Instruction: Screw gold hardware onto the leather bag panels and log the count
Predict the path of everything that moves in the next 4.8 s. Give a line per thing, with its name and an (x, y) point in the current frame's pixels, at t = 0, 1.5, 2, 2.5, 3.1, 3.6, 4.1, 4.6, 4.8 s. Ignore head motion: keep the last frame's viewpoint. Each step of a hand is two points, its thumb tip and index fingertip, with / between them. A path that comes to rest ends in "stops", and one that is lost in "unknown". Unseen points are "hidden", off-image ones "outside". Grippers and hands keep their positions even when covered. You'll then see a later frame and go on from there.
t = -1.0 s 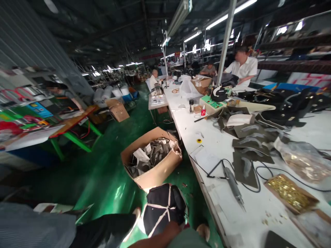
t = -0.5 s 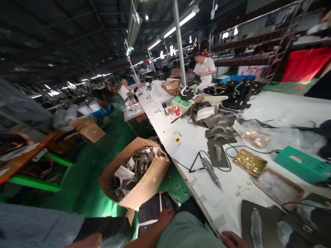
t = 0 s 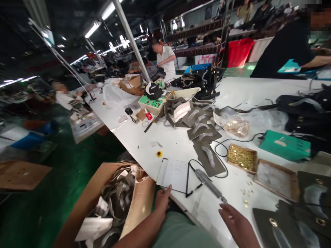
black pen: (194, 189) (194, 189) (188, 199) (183, 198) (177, 197) (179, 197) (183, 197) stops
right hand: (222, 209)/(220, 207) (191, 192)/(197, 194) (189, 207)/(190, 213) unknown

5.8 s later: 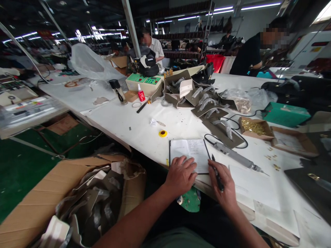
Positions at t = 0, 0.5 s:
black pen: (217, 174) (214, 159)
right hand: (211, 171)/(209, 162) (205, 156)/(206, 152)

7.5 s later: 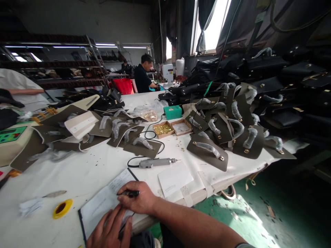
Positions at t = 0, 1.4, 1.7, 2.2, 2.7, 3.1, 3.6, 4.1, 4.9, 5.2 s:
right hand: (119, 199)/(117, 195) (116, 206)/(122, 205) (116, 207)/(122, 205) (117, 204)/(123, 203) (117, 205)/(123, 204) (117, 204)/(123, 204) (117, 203)/(124, 202) stops

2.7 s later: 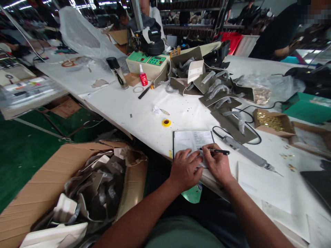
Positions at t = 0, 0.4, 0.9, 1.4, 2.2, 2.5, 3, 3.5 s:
black pen: (215, 151) (215, 151) (216, 151) (216, 151) (215, 150) (216, 151) (216, 146) (218, 144)
left hand: (203, 168)/(203, 158) (203, 169)/(203, 158) (203, 169)/(203, 158) (203, 169)/(204, 159) (203, 169)/(203, 159) (203, 169)/(203, 159) (202, 163)/(204, 155) (204, 163)/(208, 153)
right hand: (203, 147)/(204, 150) (204, 148)/(203, 150) (205, 147)/(205, 150) (205, 147)/(205, 150) (205, 146)/(205, 149) (205, 147)/(205, 150) (209, 143)/(207, 145) (210, 144)/(210, 144)

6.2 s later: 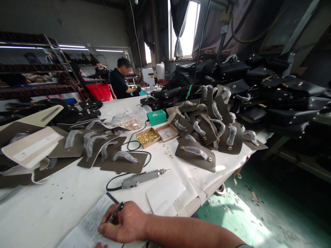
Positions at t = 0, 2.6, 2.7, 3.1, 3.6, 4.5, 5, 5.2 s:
black pen: (115, 214) (114, 215) (114, 215) (114, 215) (111, 220) (114, 231) stops
right hand: (100, 237)/(106, 230) (100, 236)/(106, 231) (100, 236)/(105, 232) (99, 237)/(104, 231) (100, 235)/(102, 233) outside/(104, 245) stops

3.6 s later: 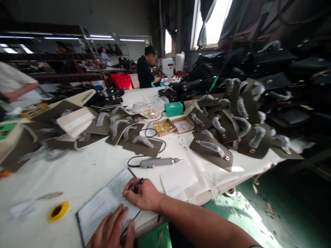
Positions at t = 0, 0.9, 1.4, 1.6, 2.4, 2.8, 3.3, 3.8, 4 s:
black pen: (134, 186) (136, 195) (135, 196) (136, 195) stops
right hand: (126, 194)/(127, 194) (123, 205)/(128, 203) (122, 205)/(128, 204) (123, 205)/(128, 203) (123, 203)/(128, 201) stops

